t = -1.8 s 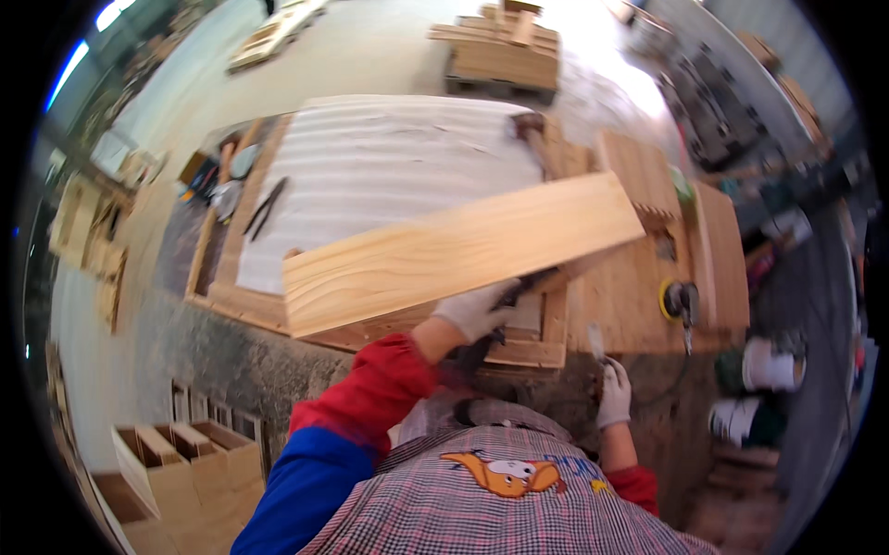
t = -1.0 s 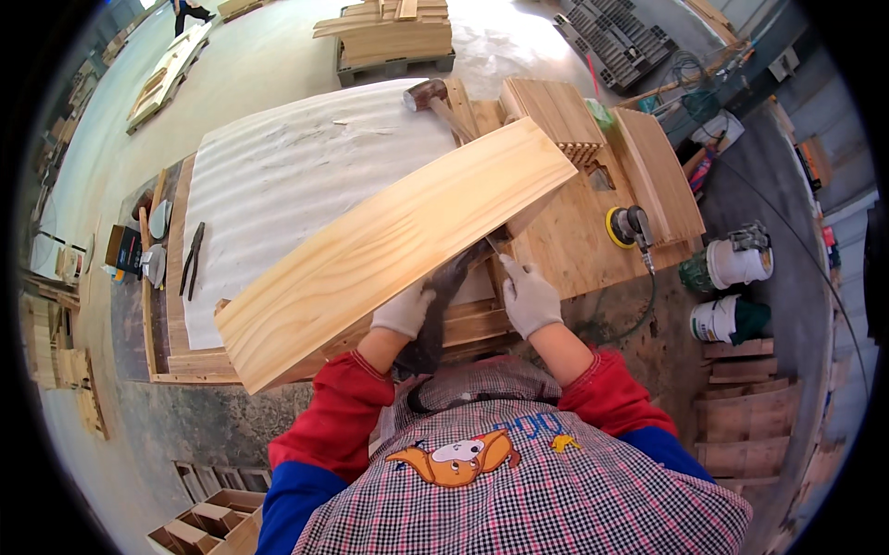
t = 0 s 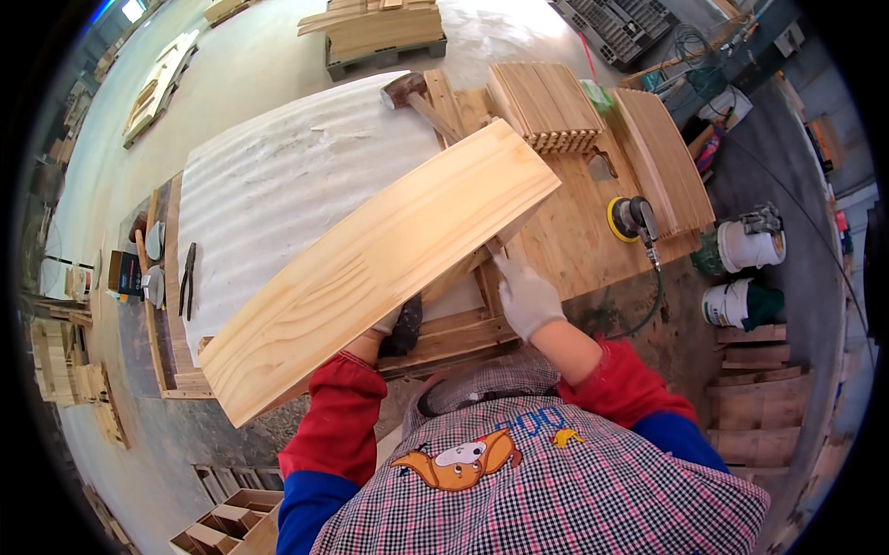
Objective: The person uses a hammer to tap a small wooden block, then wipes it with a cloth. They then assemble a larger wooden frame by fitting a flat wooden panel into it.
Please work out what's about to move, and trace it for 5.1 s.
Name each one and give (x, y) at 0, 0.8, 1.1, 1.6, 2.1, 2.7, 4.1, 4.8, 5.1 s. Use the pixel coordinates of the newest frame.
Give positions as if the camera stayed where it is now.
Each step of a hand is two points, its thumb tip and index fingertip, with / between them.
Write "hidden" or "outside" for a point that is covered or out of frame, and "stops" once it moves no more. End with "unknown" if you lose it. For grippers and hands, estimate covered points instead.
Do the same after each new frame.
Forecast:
dark grey cloth: (403, 327) (407, 323) (407, 324) (407, 323) (409, 326) (409, 330) (428, 330) (356, 375) (358, 375)
metal putty knife: (497, 250) (491, 241) (503, 267) (511, 272) (520, 278) (497, 255) (531, 296) (388, 328) (360, 348)
left hand: (408, 279)/(399, 264) (409, 273)/(400, 254) (406, 273)/(398, 255) (410, 269)/(399, 248) (409, 276)/(397, 257) (408, 280)/(398, 262) (410, 292)/(400, 275) (343, 403)/(336, 391) (346, 392)/(343, 380)
right hand: (506, 284)/(502, 260) (485, 253)/(483, 231) (512, 296)/(510, 271) (485, 254)/(486, 238) (536, 314)/(533, 288) (497, 263)/(496, 242) (537, 326)/(537, 296) (400, 337)/(395, 328) (351, 340)/(357, 347)

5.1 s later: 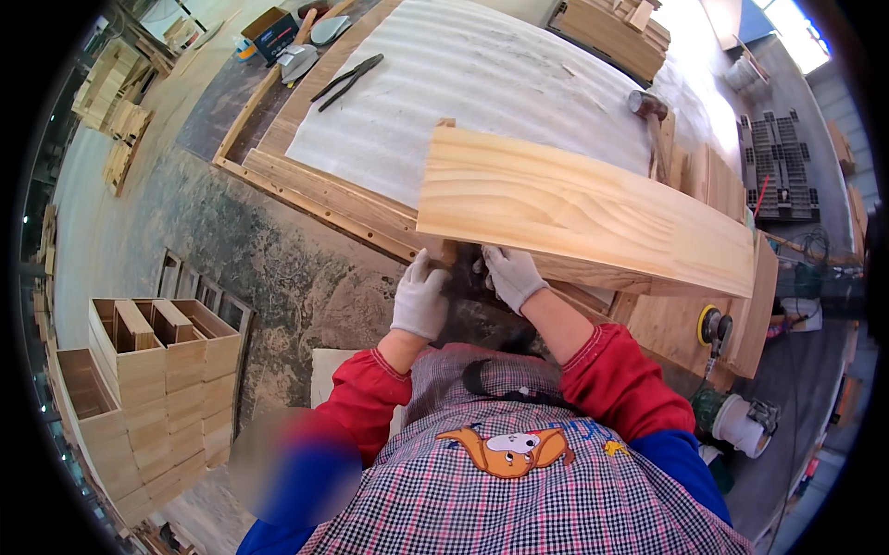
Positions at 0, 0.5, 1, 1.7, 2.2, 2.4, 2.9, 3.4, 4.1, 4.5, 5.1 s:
rectangular wooden box frame: (586, 222) (587, 230) (587, 229) (585, 228) (586, 230) (585, 228) (583, 229) (580, 230) (576, 228) (574, 229) (575, 239)
dark grey cloth: (464, 282) (464, 299) (463, 299) (462, 303) (462, 308) (464, 304) (463, 306) (466, 300) (463, 307) (460, 305) (465, 312)
metal putty knife: (482, 261) (485, 293) (490, 292) (484, 281) (478, 286) (498, 280) (481, 281) (479, 281) (477, 280) (481, 286) (488, 296)
left hand: (437, 289)/(446, 276) (448, 292)/(449, 277) (445, 302)/(444, 293) (444, 303)/(445, 295) (446, 304)/(449, 300) (442, 304)/(446, 299) (445, 303)/(448, 299) (440, 305)/(444, 299) (443, 303)/(444, 302) (438, 308)/(443, 303) (437, 312)/(440, 305)
right hand: (483, 248)/(479, 258) (491, 305)/(482, 283) (503, 303)/(492, 284) (497, 297)/(486, 276) (494, 300)/(484, 280) (501, 284)/(492, 276) (493, 295)/(482, 279) (501, 271)/(496, 260) (488, 293)/(480, 285) (488, 289)/(481, 280) (498, 300)/(490, 302)

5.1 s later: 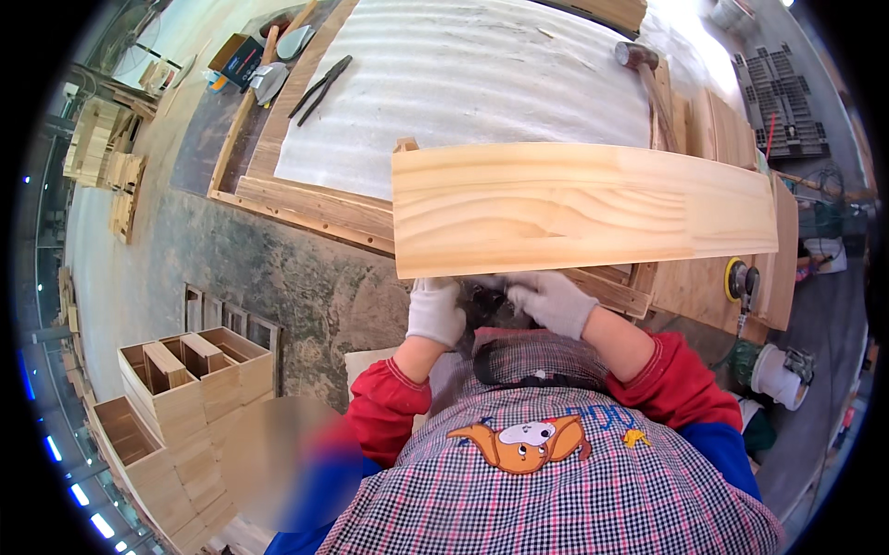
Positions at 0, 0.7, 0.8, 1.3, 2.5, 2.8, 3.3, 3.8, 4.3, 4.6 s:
rectangular wooden box frame: (583, 210) (584, 213) (583, 212) (585, 211) (566, 213) (566, 213) (573, 217) (573, 235) (561, 241) (552, 248)
dark grey cloth: (481, 301) (475, 300) (480, 299) (481, 294) (301, 236) (367, 162) stops
metal putty knife: (500, 283) (496, 281) hidden hidden (621, 285) (659, 311) (785, 210) (771, 225) (757, 256) (743, 270)
left hand: (452, 306)/(454, 298) (451, 305)/(455, 299) (451, 306)/(455, 299) (453, 306)/(456, 298) (295, 220)/(300, 200) (306, 141)/(295, 111) (393, 162)/(375, 107) (403, 240)/(403, 192) (390, 269)/(376, 192) (398, 314)/(364, 221)
right hand: (511, 287)/(503, 289) (499, 280)/(496, 280) (511, 280)/(503, 285) (507, 273)/(506, 269) (627, 304)/(617, 295) (663, 329)/(657, 322) (777, 237)/(773, 229) (768, 244)/(764, 233) (743, 280)/(740, 268) (729, 294)/(728, 281)

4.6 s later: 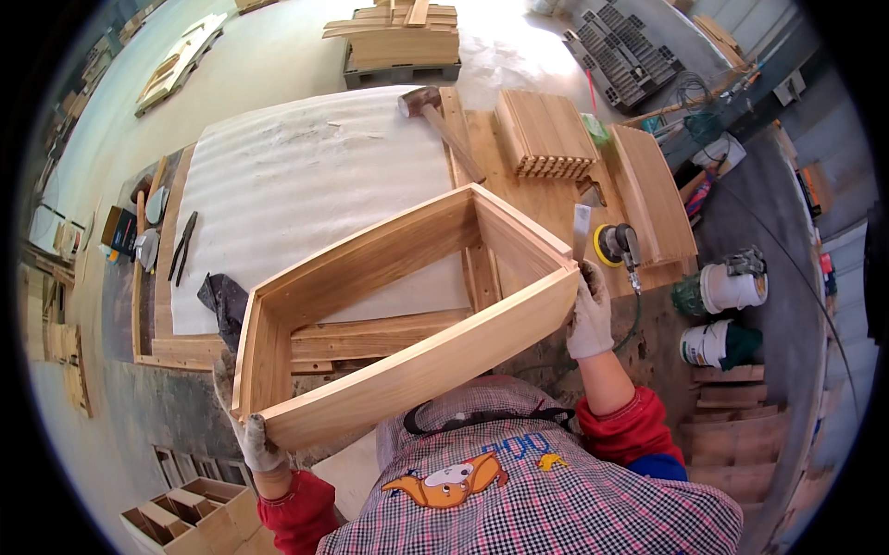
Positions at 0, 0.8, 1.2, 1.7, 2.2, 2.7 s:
rectangular wooden box frame: (406, 312) (416, 295) (427, 299) (400, 270) stops
metal putty knife: (581, 241) (603, 211) (586, 212) (565, 213) (341, 385) (326, 375)
left hand: (252, 420)/(223, 360) (224, 412)/(249, 360) (272, 376)/(292, 362) (273, 341)/(271, 317) (285, 335)/(272, 314) (285, 334)/(273, 313)
right hand: (575, 271)/(571, 260) (604, 257)/(603, 240) (583, 262)/(571, 249) (564, 230)/(560, 224) (367, 389)/(344, 372) (350, 386)/(334, 376)

